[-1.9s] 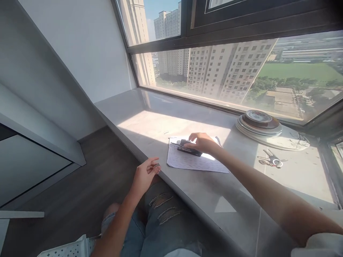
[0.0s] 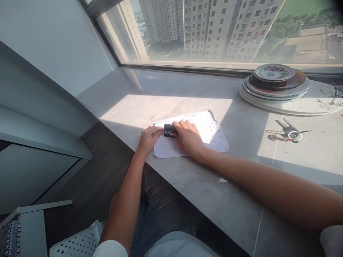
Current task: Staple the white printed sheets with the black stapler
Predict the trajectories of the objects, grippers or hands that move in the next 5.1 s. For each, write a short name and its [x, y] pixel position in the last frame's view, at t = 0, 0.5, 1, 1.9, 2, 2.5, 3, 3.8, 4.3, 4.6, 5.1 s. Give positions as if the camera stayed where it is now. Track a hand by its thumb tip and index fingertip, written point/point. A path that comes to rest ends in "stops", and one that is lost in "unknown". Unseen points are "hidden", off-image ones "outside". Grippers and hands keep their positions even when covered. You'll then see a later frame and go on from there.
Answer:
black stapler: [173, 131] [172, 131] [173, 130] [189, 121] [185, 128] [183, 129] [229, 112] [228, 132] [234, 130] [232, 130] [229, 130]
left hand: [163, 131]/[164, 130] [158, 136]/[154, 126] [164, 134]/[164, 125] [161, 131]/[169, 128] stops
right hand: [175, 132]/[172, 126] [176, 132]/[172, 126] [174, 133]/[172, 126] [185, 125]/[188, 121] [183, 130]/[186, 125] [178, 134]/[180, 128] [221, 113]/[230, 111] [207, 117]/[221, 128] [222, 116]/[225, 125] unknown

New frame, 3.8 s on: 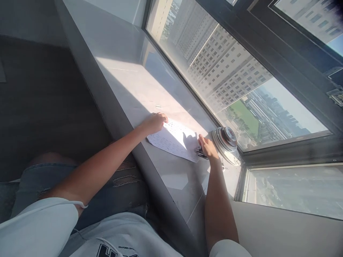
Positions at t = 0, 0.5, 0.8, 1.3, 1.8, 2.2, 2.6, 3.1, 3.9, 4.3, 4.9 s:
black stapler: [202, 150] [203, 150] [203, 150] [204, 149] [192, 132] [177, 132] [179, 133] [178, 132] [176, 130] [184, 135] [179, 133]
white printed sheets: [174, 140] [174, 140] [175, 140] [174, 139] [175, 144] [179, 143] [186, 144] [187, 144] [194, 132] stops
left hand: [161, 122]/[167, 123] [160, 122]/[167, 124] [161, 122]/[167, 124] [160, 122]/[166, 124] [161, 121]/[167, 124] [162, 114]/[165, 119] [168, 108]/[167, 120] [169, 110]/[169, 115] [167, 109]/[167, 109] [194, 123]/[188, 125] [156, 105]/[157, 104]

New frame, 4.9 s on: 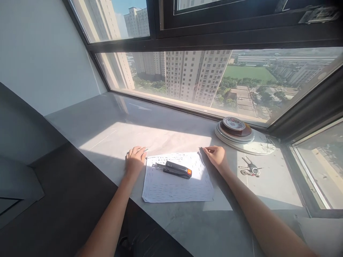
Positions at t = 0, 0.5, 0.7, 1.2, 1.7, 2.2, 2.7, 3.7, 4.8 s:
black stapler: [177, 170] [177, 170] [177, 170] [178, 170] [178, 169] [178, 169] [179, 169] [156, 181] [156, 181]
strip of staples: [146, 149] [145, 150] [143, 149] [156, 160] [161, 166] [160, 166] hidden hidden hidden
left hand: [144, 153]/[145, 149] [143, 153]/[145, 151] [142, 152]/[145, 147] [157, 159]/[158, 156] [164, 165]/[164, 166] [164, 168]/[164, 167] [161, 175]/[161, 161] [145, 162]/[148, 155] [81, 250]/outside
right hand: [203, 147]/[204, 152] [209, 144]/[206, 145] [189, 166]/[186, 156] [180, 178]/[175, 166] [181, 176]/[176, 167] [181, 176]/[176, 168] [181, 175]/[178, 169] [213, 155]/[204, 157] [132, 152]/[131, 144]

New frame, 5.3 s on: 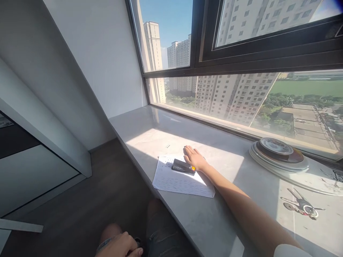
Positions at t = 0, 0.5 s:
white printed sheets: [182, 179] [191, 175]
left hand: [144, 246]/[126, 255] [170, 163]/[176, 165]
right hand: [185, 156]/[185, 148] [193, 154]/[192, 148]

